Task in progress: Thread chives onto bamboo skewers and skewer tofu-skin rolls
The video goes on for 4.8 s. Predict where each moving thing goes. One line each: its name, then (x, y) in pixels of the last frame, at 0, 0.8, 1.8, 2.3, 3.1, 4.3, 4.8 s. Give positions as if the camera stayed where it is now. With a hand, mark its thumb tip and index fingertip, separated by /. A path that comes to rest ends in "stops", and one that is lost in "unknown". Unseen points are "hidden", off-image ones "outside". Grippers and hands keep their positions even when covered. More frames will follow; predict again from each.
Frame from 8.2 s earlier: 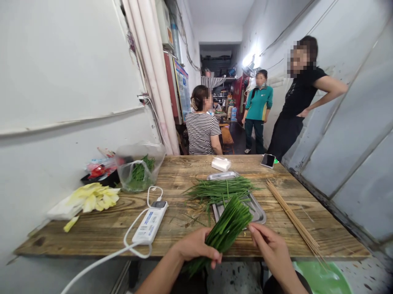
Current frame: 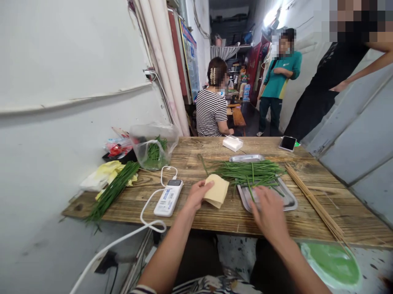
stack of tofu-skin sheets: (216, 190) (200, 174) stops
single tofu-skin sheet: hidden hidden hidden (197, 169) (198, 168) (220, 209) (224, 209)
left hand: (214, 180)/(211, 181) (194, 185)/(197, 180) (192, 179)/(195, 177) (191, 174)/(194, 175) (193, 166)/(194, 166) (224, 232)/(223, 208) (227, 213)/(230, 194)
right hand: (254, 199)/(256, 189) (204, 178)/(206, 181) (203, 175)/(202, 177) (202, 174)/(201, 175) (204, 166)/(202, 169) (275, 168)/(272, 168) (275, 167)/(273, 167)

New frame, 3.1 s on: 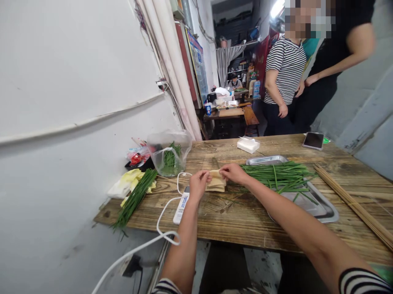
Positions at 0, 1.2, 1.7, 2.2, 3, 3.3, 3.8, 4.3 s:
single tofu-skin sheet: (214, 174) (242, 219) (252, 222) stops
left hand: (209, 172)/(210, 172) (249, 246)/(246, 218) (251, 226)/(253, 204) (261, 197)/(262, 184) (262, 212)/(265, 205) (260, 217)/(264, 209) (261, 217)/(265, 209) (264, 217)/(268, 209)
right hand: (221, 171)/(219, 175) (303, 171)/(298, 171) (303, 169)/(300, 170) unknown

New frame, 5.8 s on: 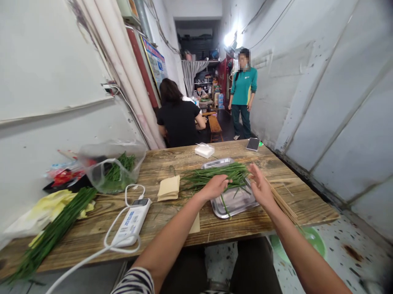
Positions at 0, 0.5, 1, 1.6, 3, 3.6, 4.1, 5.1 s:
single tofu-skin sheet: (193, 223) (193, 223) (193, 223) (193, 223) (193, 223) (193, 223) (193, 223) (188, 217)
few chive stalks: (226, 181) (227, 188) (233, 183) (248, 181) (193, 202) (195, 199) (194, 199) hidden
left hand: (229, 181)/(229, 188) (237, 182)/(232, 190) (228, 176)/(228, 182) (248, 182)/(249, 192) (192, 205)/(197, 208) (193, 198)/(196, 201) (192, 199)/(196, 198) (184, 226)/(192, 222)
right hand: (252, 181)/(253, 162) (238, 181)/(237, 175) (248, 175)/(248, 178) (255, 178)/(253, 180) (195, 205)/(197, 210) (200, 201)/(202, 206) (191, 199)/(197, 202) (192, 228)/(184, 223)

